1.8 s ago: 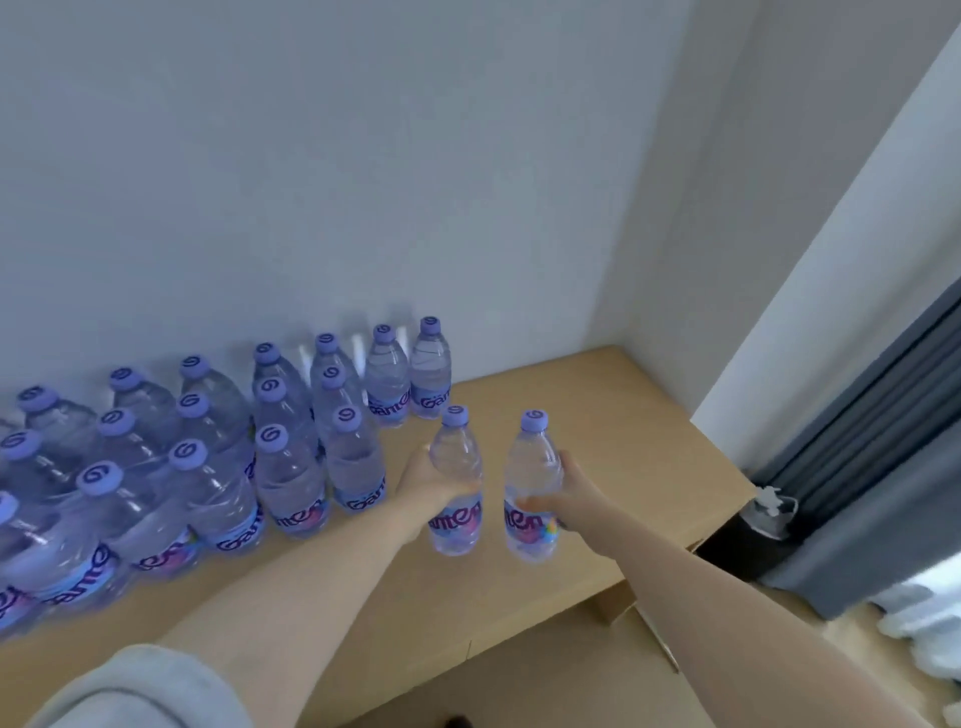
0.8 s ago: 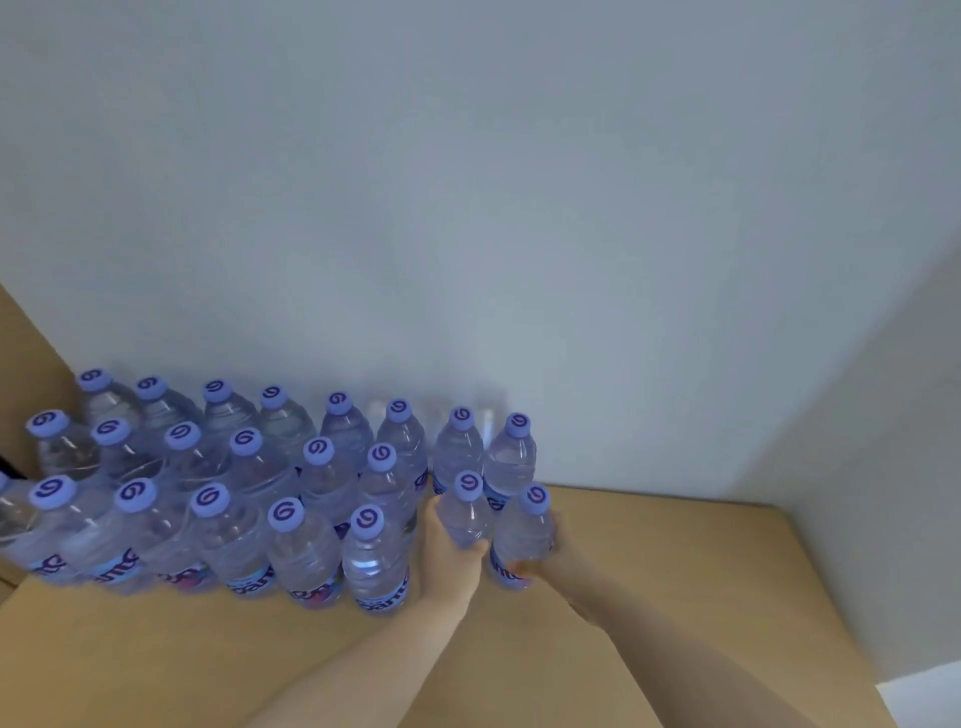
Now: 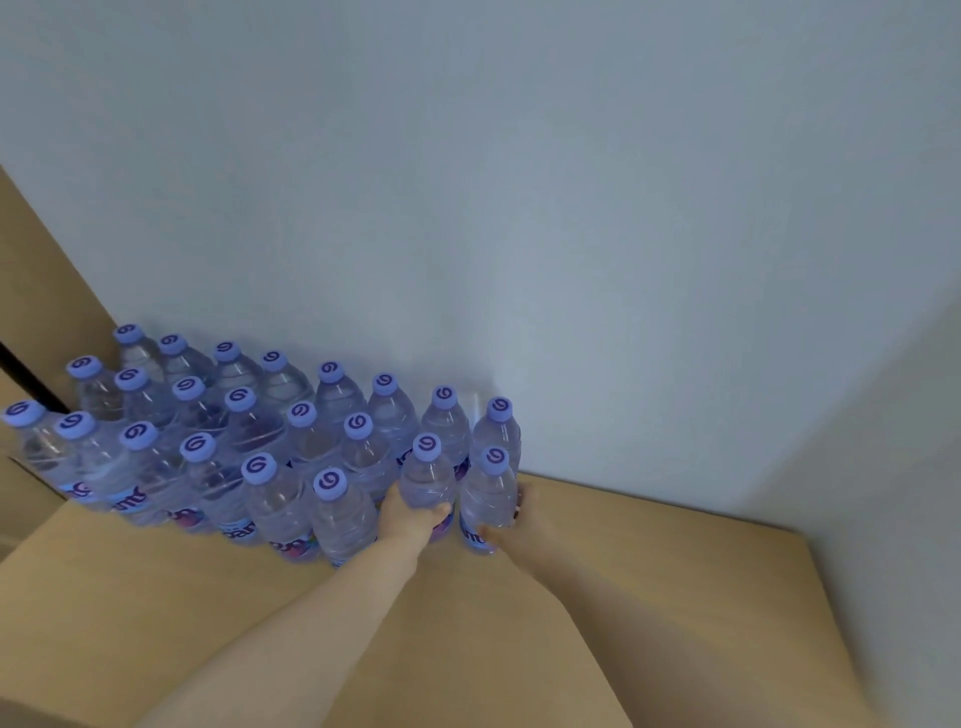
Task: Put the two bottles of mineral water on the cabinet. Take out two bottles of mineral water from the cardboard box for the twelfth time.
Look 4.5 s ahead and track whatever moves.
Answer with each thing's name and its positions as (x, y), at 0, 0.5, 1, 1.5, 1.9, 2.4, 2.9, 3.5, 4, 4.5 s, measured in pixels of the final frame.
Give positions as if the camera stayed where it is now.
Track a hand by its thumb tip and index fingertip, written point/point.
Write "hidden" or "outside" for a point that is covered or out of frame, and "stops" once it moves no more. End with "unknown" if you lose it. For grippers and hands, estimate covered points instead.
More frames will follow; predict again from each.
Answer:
left hand: (447, 505)/(431, 491) (441, 493)/(435, 488) (417, 575)/(427, 538) (148, 712)/(176, 684) outside outside outside outside outside outside
right hand: (478, 523)/(501, 500) (477, 521)/(486, 491) (493, 576)/(484, 564) (315, 663)/(291, 669) outside outside outside outside outside outside

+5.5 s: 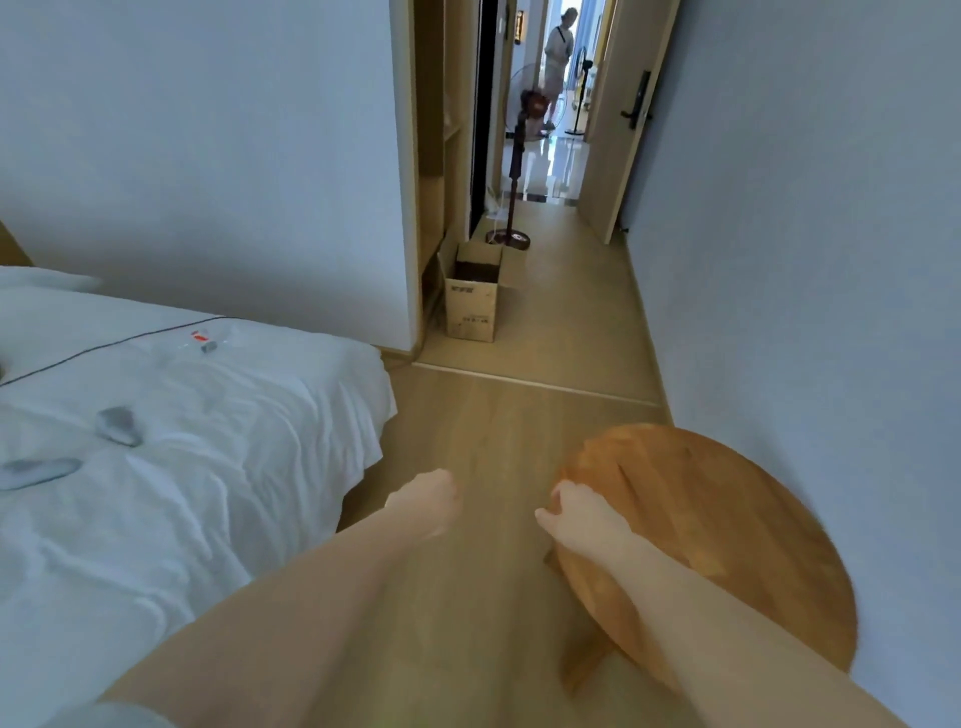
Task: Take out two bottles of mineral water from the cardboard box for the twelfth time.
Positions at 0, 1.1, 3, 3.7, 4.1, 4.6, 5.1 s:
left hand: (441, 492)/(443, 500) (483, 261)/(483, 269) (511, 176)/(507, 183) (489, 198)/(489, 202) (489, 217)/(491, 221) (484, 261)/(487, 260) (478, 291)/(480, 294)
right hand: (536, 508)/(555, 498) (527, 266)/(538, 269) (536, 169)/(537, 173) (497, 191)/(499, 194) (494, 209)/(492, 214) (483, 257)/(481, 262) (478, 294)/(475, 297)

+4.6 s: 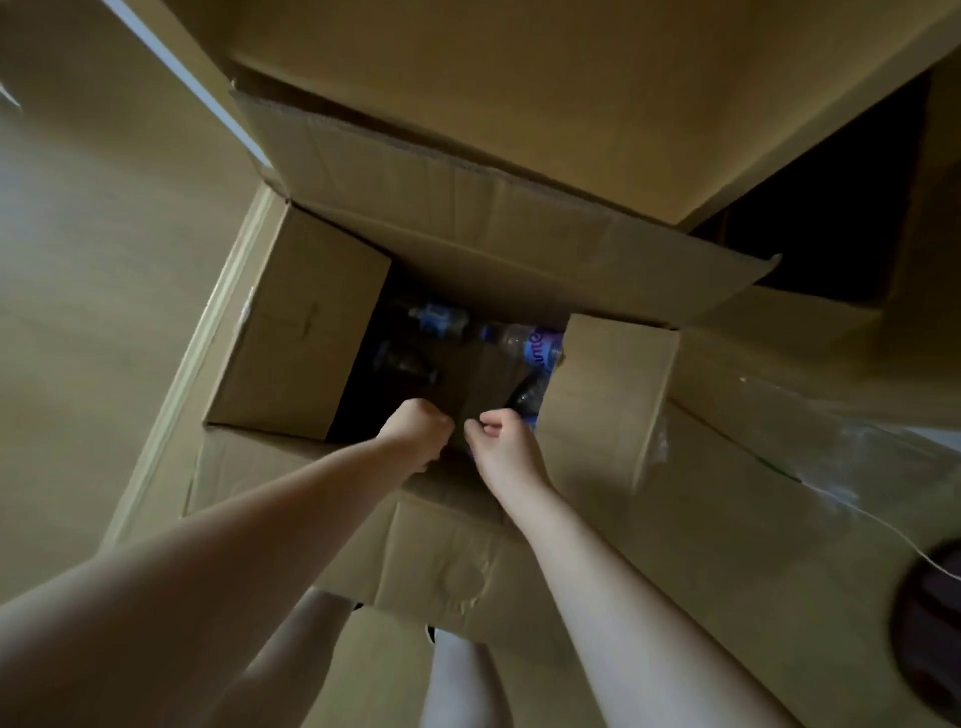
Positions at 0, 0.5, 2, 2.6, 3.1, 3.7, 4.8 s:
clear water bottle with colorful label: hidden hidden (463, 338) (436, 338) (407, 363) (445, 346) (414, 358)
clear water bottle with blue label: (527, 344) (527, 344) (527, 344) (527, 344) (527, 344) (531, 346) (457, 391)
left hand: (444, 420)/(453, 438) (413, 386)/(420, 394) (464, 393)/(453, 312) (456, 346)/(443, 349) (432, 374)/(409, 363) (458, 366)/(441, 343) (434, 375)/(414, 360)
right hand: (466, 419)/(478, 414) (446, 393)/(462, 388) (471, 316)/(485, 304) (461, 317)/(431, 327) (452, 390)/(457, 393) (519, 354)/(526, 331) (435, 373)/(458, 375)

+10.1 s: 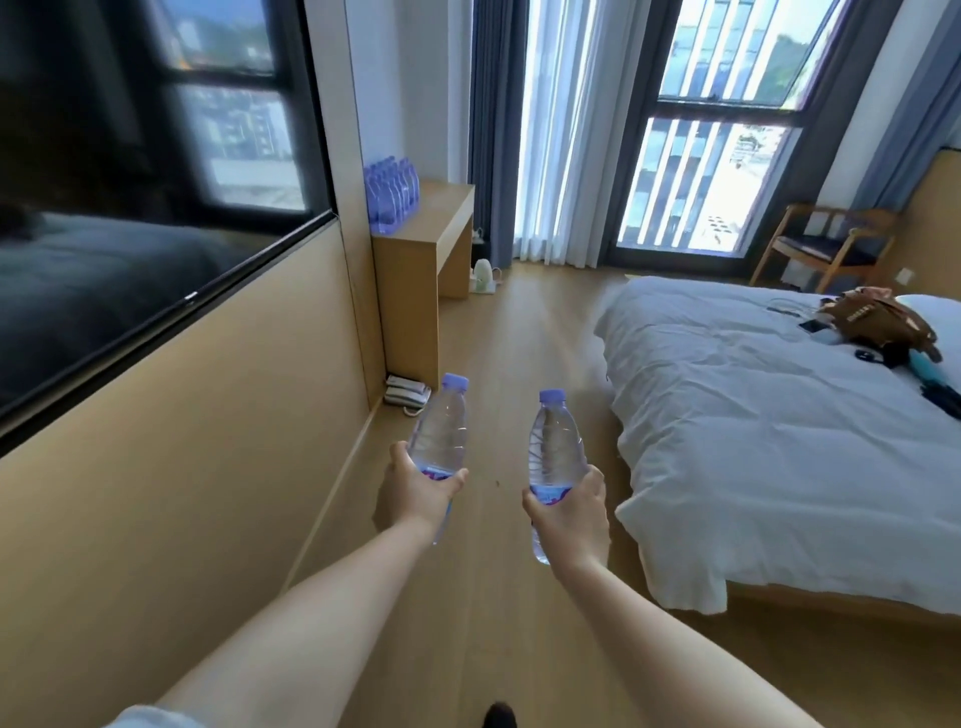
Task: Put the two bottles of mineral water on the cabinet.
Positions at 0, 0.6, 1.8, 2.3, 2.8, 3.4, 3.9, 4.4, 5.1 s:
clear water bottle with colorful label: (437, 455) (471, 278) (495, 178) (463, 174) (438, 179) (426, 183) (423, 185) (419, 188) (424, 177)
clear water bottle with blue label: (554, 473) (532, 276) (531, 169) (494, 165) (459, 165) (438, 171) (432, 172) stops
left hand: (466, 466)/(420, 454) (489, 281)/(465, 278) (505, 175)/(489, 176) (473, 170)/(460, 173) (446, 173)/(436, 178) (434, 181)/(422, 182) (431, 186)/(420, 181) (429, 193)/(424, 192) (424, 176)/(414, 169)
right hand: (526, 488)/(578, 467) (520, 289)/(545, 285) (524, 178)/(535, 177) (488, 175)/(496, 172) (455, 174)/(458, 171) (441, 180)/(434, 179) (436, 183)/(429, 180) (433, 182)/(421, 179) (430, 177)/(421, 173)

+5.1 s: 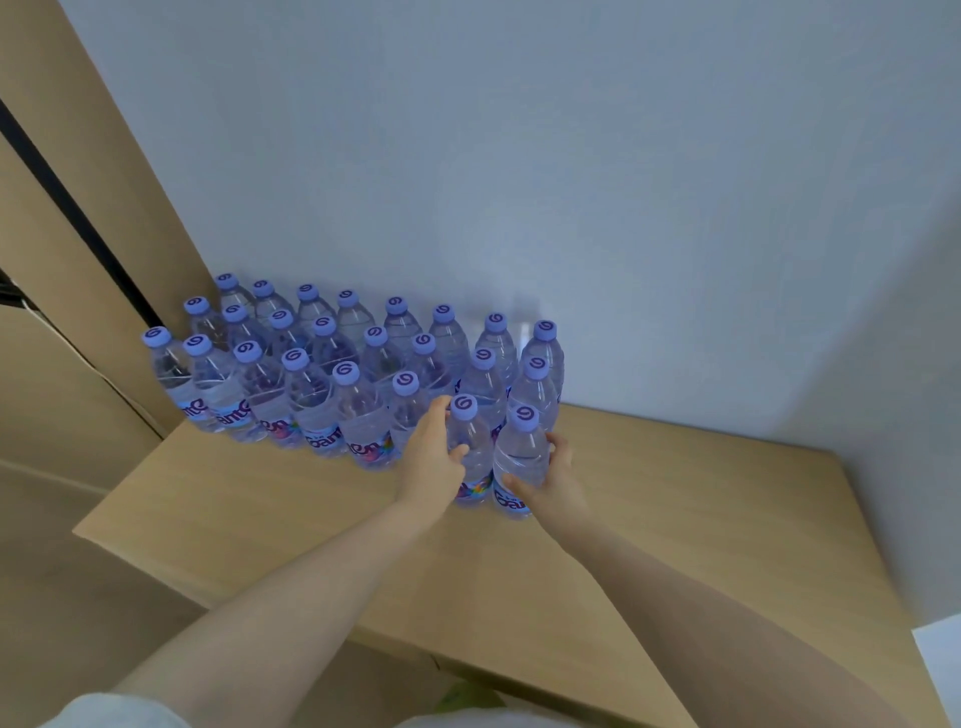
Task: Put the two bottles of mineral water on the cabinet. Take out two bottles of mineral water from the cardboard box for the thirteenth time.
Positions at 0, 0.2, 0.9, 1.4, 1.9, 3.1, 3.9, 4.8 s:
left hand: (458, 443)/(448, 396) (462, 438)/(450, 392) (456, 450)/(439, 415) (367, 560)/(374, 548) (55, 623)/(64, 641) outside outside outside
right hand: (504, 473)/(537, 436) (509, 468)/(539, 428) (520, 496)/(537, 481) (447, 546)/(452, 546) (174, 566)/(200, 566) outside outside outside

